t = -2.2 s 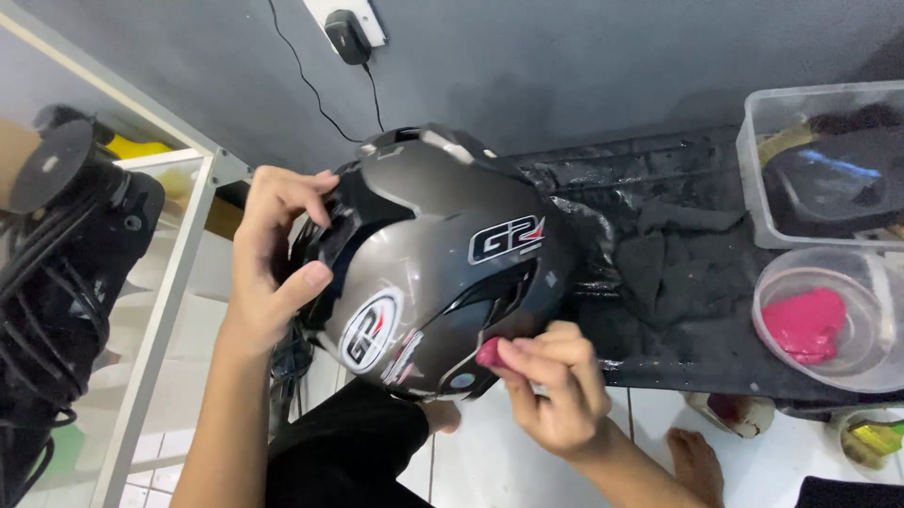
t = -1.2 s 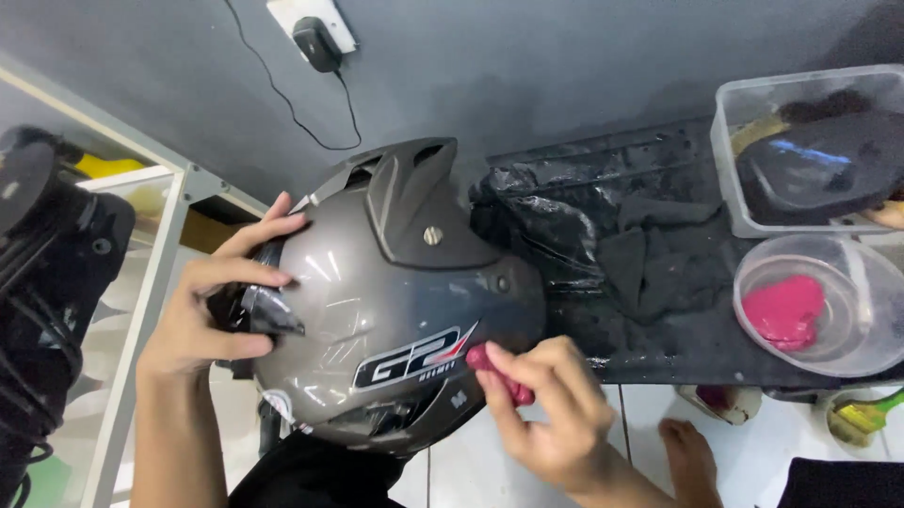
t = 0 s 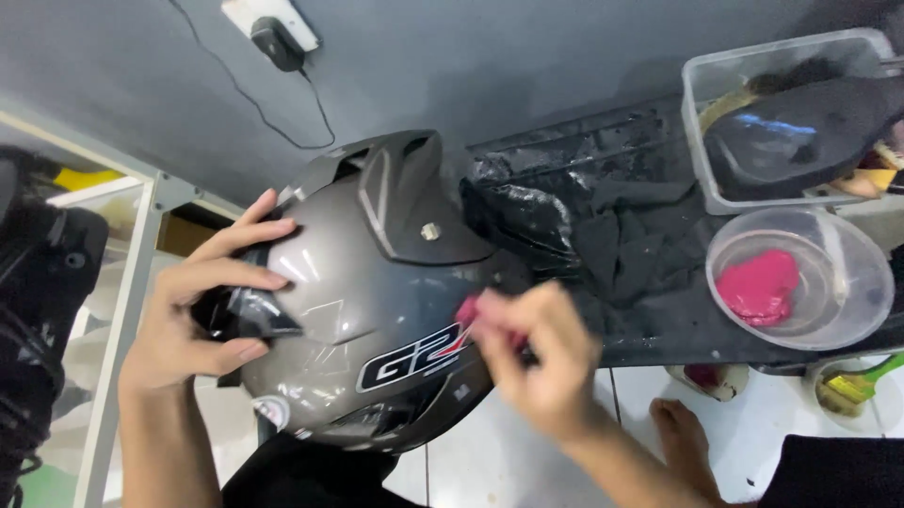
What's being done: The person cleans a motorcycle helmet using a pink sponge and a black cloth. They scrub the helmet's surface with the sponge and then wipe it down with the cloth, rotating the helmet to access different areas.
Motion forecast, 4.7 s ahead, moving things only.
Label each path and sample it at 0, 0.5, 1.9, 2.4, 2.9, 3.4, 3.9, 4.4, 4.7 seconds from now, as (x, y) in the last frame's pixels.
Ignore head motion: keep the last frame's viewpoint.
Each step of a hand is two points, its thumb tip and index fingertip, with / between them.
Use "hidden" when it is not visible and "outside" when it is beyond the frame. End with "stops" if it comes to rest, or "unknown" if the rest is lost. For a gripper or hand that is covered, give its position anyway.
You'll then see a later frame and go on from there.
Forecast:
gray motorcycle helmet: (379, 294) (373, 298) (386, 333) (404, 329) (414, 313) (404, 322) (387, 305) (373, 252) (374, 218)
small pink sponge: (484, 319) (428, 356) (405, 368) (483, 286) (455, 410) (520, 298) (438, 362) (451, 212) (407, 269)
left hand: (268, 343)/(284, 287) (329, 332)/(337, 204) (384, 446)/(368, 219) (433, 469)/(417, 234) (416, 455)/(414, 228) (403, 433)/(408, 227) (376, 357)/(369, 203) (362, 173)/(376, 124) (345, 143)/(378, 100)
right hand: (482, 322)/(481, 314) (445, 361)/(429, 348) (422, 365)/(400, 350) (471, 285)/(464, 266) (460, 410)/(458, 395) (515, 300)/(511, 279) (447, 374)/(448, 353) (433, 202)/(437, 194) (406, 274)/(401, 262)

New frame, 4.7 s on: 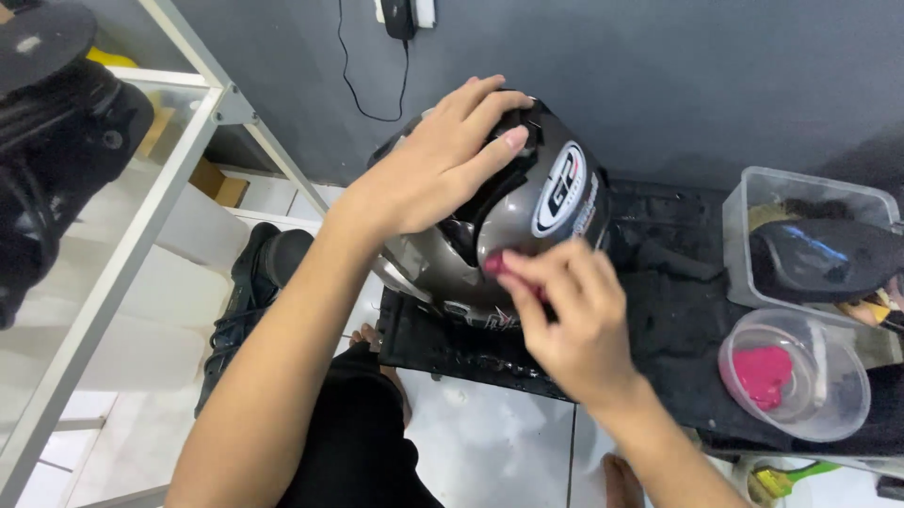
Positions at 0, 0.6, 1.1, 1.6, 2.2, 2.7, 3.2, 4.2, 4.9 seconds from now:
gray motorcycle helmet: (492, 212) (479, 209) (496, 209) (527, 219) (555, 231) (557, 226) (542, 241) (526, 237) (517, 237)
small pink sponge: (508, 270) (513, 219) (517, 255) (633, 222) (556, 302) (537, 292) (626, 291) (520, 259) (531, 231)
left hand: (517, 135)/(530, 105) (499, 163)/(528, 94) (514, 166)/(532, 105) (589, 158)/(555, 109) (573, 219)/(564, 121) (567, 157)/(564, 118) (543, 166)/(545, 115) (496, 151)/(527, 115) (493, 152)/(524, 116)
right hand: (503, 274)/(508, 262) (528, 219)/(520, 209) (523, 271)/(522, 246) (628, 206)/(641, 191) (550, 303)/(569, 297) (549, 305)/(554, 290) (624, 286)/(633, 270) (527, 270)/(530, 257) (537, 236)/(547, 226)

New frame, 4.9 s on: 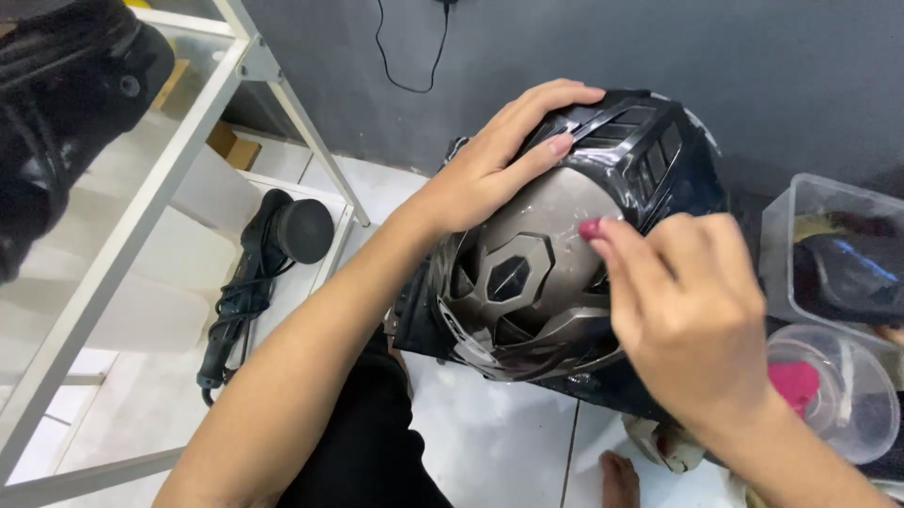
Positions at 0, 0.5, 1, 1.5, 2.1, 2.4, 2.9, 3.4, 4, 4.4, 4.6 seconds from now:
gray motorcycle helmet: (576, 233) (574, 233) (575, 235) (580, 234) (583, 239) (598, 237) hidden hidden (603, 237) (600, 242) (590, 244)
small pink sponge: (593, 229) (564, 275) (566, 278) (561, 279) (674, 276) (813, 335) (831, 362) (825, 381) (799, 377) stops
black cloth: (767, 300) (767, 300) (767, 300) (767, 300) (767, 300) (767, 300) (767, 300) (767, 300) (734, 314) (864, 324) (664, 259)
right hand: (599, 234)/(612, 224) (571, 280)/(575, 270) (576, 283)/(581, 278) (572, 284)/(580, 274) (685, 284)/(654, 268) (832, 352)/(794, 323) outside/(835, 353) (902, 383)/(832, 364) (664, 328)/(674, 298) (727, 338)/(762, 322) (593, 274)/(572, 236)

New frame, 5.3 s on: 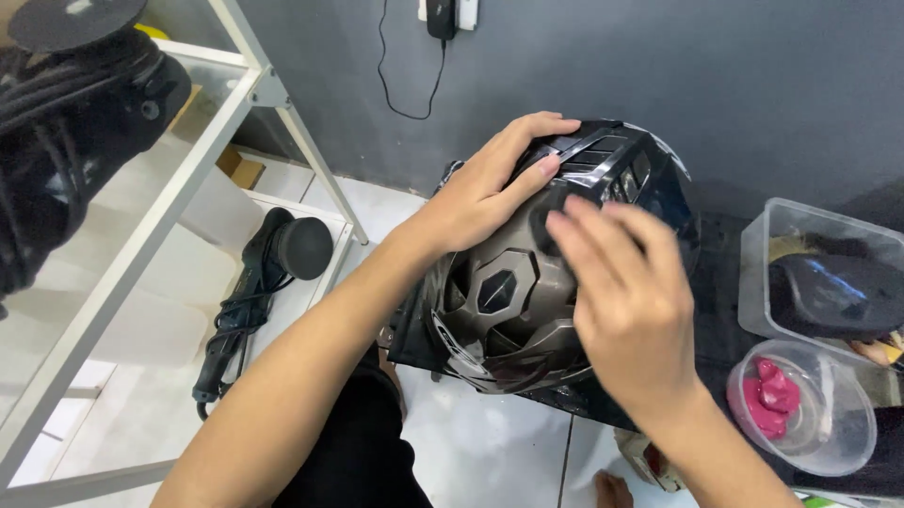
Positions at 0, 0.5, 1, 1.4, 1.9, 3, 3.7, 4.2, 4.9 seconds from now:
gray motorcycle helmet: (558, 254) (560, 255) (573, 256) (582, 255) (597, 258) (594, 252) (572, 256) (577, 256) (611, 266)
black cloth: (568, 226) (667, 235) (658, 267) (644, 307) (655, 353) (564, 293) (530, 188) (575, 191) (684, 310)
left hand: (552, 160)/(576, 131) (570, 179)/(580, 129) (568, 173)/(581, 127) (575, 171)/(582, 128) (643, 245)/(582, 118) (552, 129)/(594, 121) (469, 105)/(566, 129) (472, 116)/(566, 130) (639, 278)/(593, 127)
right hand: (613, 259)/(557, 221) (700, 276)/(663, 233) (685, 311)/(637, 275) (645, 336)/(605, 294) (631, 367)/(611, 339) (531, 323)/(525, 304) (522, 215)/(522, 208) (531, 247)/(536, 237) (673, 306)/(685, 280)

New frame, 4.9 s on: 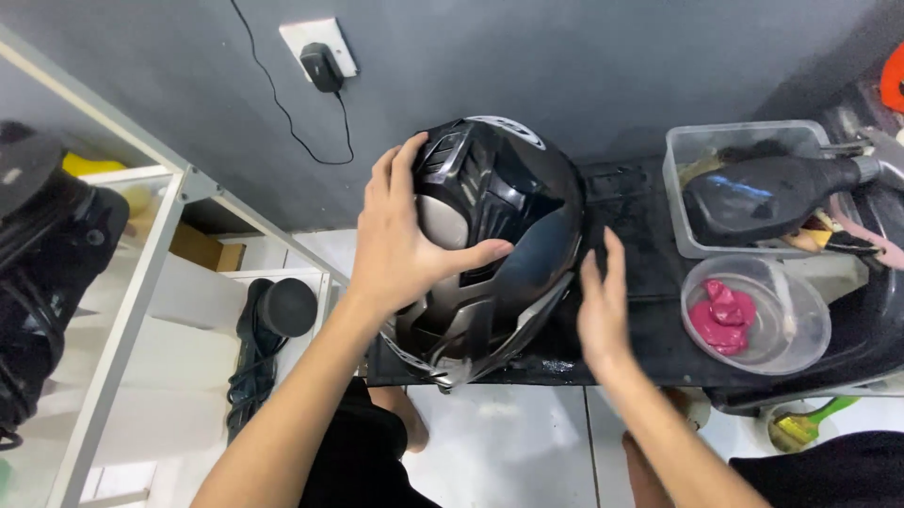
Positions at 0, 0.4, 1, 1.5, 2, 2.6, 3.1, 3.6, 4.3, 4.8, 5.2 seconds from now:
gray motorcycle helmet: (480, 247) (484, 239) (486, 239) (497, 250) (489, 245) (503, 240) (460, 244) (446, 222) (441, 208) (438, 206) (444, 203)
black cloth: (592, 261) (563, 279) (571, 228) (567, 298) (580, 250) (583, 258) (549, 330) (500, 324) (493, 305) (467, 308) (440, 293)
left hand: (503, 250)/(425, 137) (485, 195)/(441, 130) (488, 226)/(465, 135) (487, 257)/(463, 154) (495, 286)/(459, 141) (490, 261)/(462, 136) (432, 203)/(419, 116) (432, 126)/(425, 81) (431, 99)/(421, 97) (428, 105)/(436, 88) (419, 95)/(423, 95)
right hand: (591, 260)/(603, 232) (546, 309)/(567, 274) (556, 270)/(562, 230) (551, 330)/(575, 298) (561, 297)/(573, 249) (604, 258)/(596, 238) (555, 324)/(570, 287) (477, 352)/(499, 316) (459, 333)/(493, 292) (437, 342)/(422, 319) (399, 334)/(373, 300)

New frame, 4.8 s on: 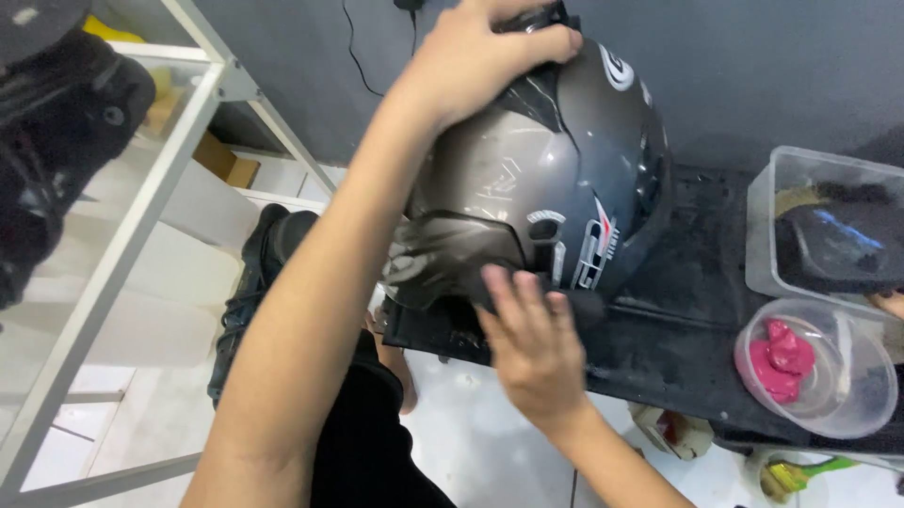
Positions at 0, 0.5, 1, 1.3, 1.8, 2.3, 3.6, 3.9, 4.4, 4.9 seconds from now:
gray motorcycle helmet: (534, 172) (541, 170) (552, 167) (557, 165) (563, 164) (530, 169) (534, 180) (535, 180) (533, 186) (552, 210)
black cloth: (525, 294) (503, 270) (497, 234) (454, 319) (595, 337) (488, 351) (464, 357) (497, 395) (675, 161) (680, 161)
left hand: (572, 44)/(573, 26) (567, 28)/(550, 32) unknown
right hand: (483, 321)/(473, 294) (446, 305)/(425, 261) (509, 260)/(494, 213) (422, 346)/(404, 319) (601, 344)/(628, 320) (512, 306)/(510, 282) (463, 328)/(451, 304) (501, 366)/(478, 360) (667, 201)/(669, 156) (699, 195)/(680, 155)

